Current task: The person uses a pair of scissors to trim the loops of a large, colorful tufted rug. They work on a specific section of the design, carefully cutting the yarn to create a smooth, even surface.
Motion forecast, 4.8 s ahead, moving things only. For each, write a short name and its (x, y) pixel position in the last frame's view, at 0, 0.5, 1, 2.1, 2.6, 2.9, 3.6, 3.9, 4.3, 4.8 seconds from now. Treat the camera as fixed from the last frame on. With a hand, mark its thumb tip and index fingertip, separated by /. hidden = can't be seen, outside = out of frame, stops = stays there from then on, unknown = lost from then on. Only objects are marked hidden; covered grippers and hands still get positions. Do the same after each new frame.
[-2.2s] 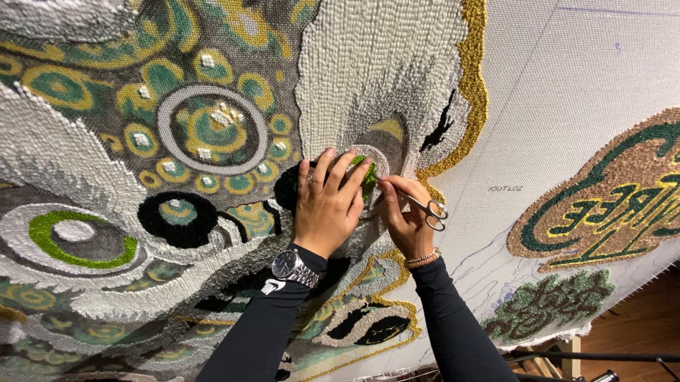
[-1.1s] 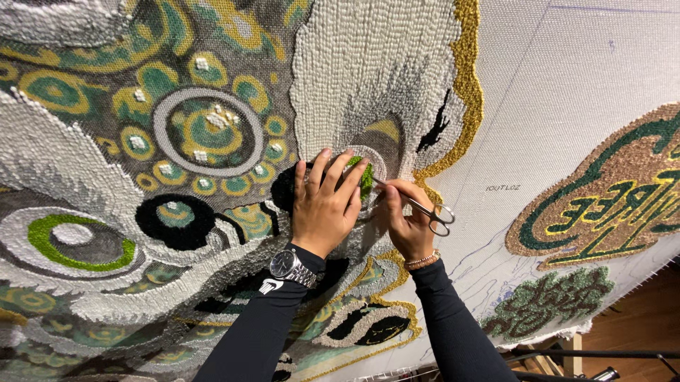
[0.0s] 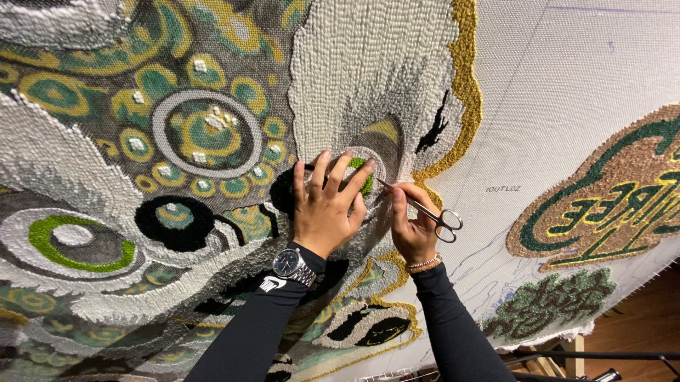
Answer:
small silver scissors: (423, 209) (415, 223) (406, 218) (405, 217) (403, 215) (405, 216) (409, 216) (410, 216) (405, 215) (405, 213)
left hand: (359, 195)/(370, 165) (376, 211)/(370, 162) (373, 209)/(372, 164) (367, 212)/(372, 170) stops
right hand: (396, 193)/(394, 186) (387, 207)/(385, 200) (379, 202)/(379, 196) (378, 201)/(377, 196) (377, 201)/(377, 196) (379, 203)/(378, 198) (380, 202)/(380, 199) (383, 202)/(381, 199) (376, 200)/(377, 194) (377, 198)/(376, 193)

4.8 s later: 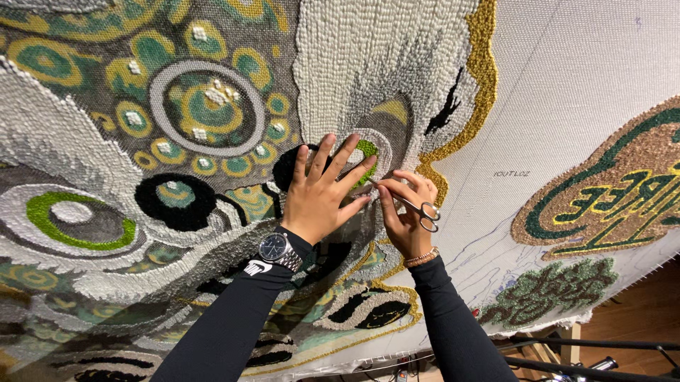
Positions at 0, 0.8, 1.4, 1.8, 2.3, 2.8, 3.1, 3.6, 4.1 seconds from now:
small silver scissors: (410, 204) (410, 204) (411, 204) (413, 204) (412, 205) (412, 205) (411, 204) (411, 218) (412, 212)
right hand: (382, 188)/(381, 182) (384, 191)/(383, 185) (384, 190)/(382, 184) (386, 190)/(385, 185) (384, 191)/(384, 186) (382, 192)/(384, 185) (380, 194)/(383, 188) (383, 202)/(383, 195) (389, 203)/(390, 193)

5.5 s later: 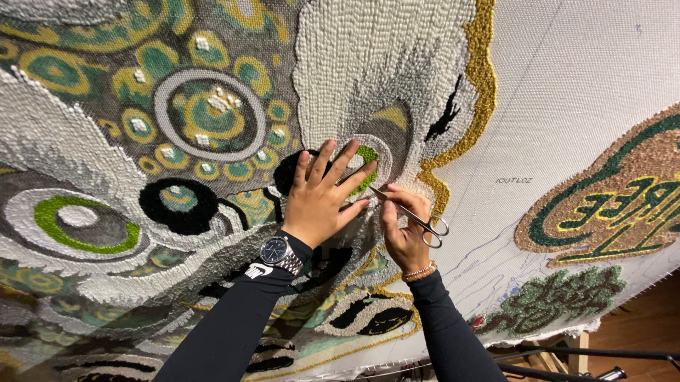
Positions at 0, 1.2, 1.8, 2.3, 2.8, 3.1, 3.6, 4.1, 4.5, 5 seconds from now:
left hand: (369, 201)/(375, 160) (370, 199)/(377, 160) (371, 201)/(377, 160) (364, 187)/(373, 159) stops

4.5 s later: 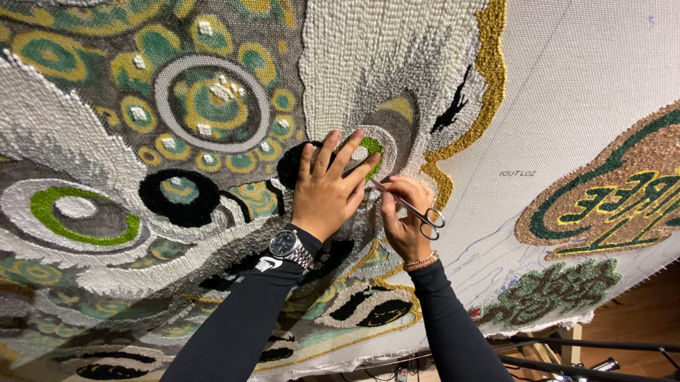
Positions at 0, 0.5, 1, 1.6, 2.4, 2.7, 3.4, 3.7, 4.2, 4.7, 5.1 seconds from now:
small silver scissors: (411, 207) (410, 205) (408, 204) (414, 208) (413, 210) (422, 208) (393, 191) (397, 196) (415, 199) (391, 188) (406, 202)
right hand: (386, 195)/(389, 189) (386, 193)/(389, 187) (384, 193)/(387, 187) (389, 197)/(392, 189) (387, 197)/(390, 191) (407, 199)/(398, 204) (370, 186)/(371, 192) (370, 193)/(374, 195) (387, 198)/(386, 197) (369, 186)/(373, 185) (384, 205)/(377, 203)

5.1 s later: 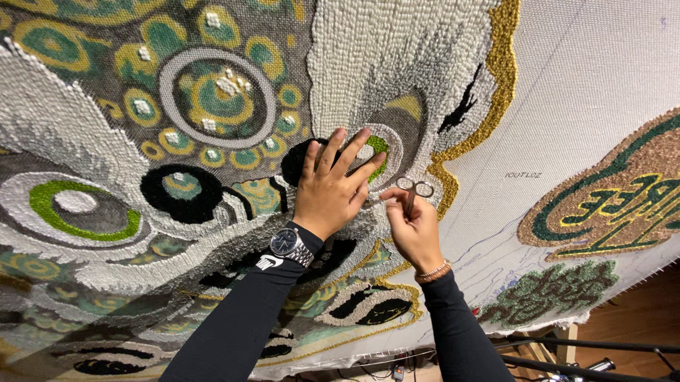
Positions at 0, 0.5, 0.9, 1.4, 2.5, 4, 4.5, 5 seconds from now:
small silver scissors: (411, 202) (445, 197) (425, 206) stops
right hand: (389, 205)/(382, 202) (438, 188)/(419, 183) (401, 195)/(396, 185) stops

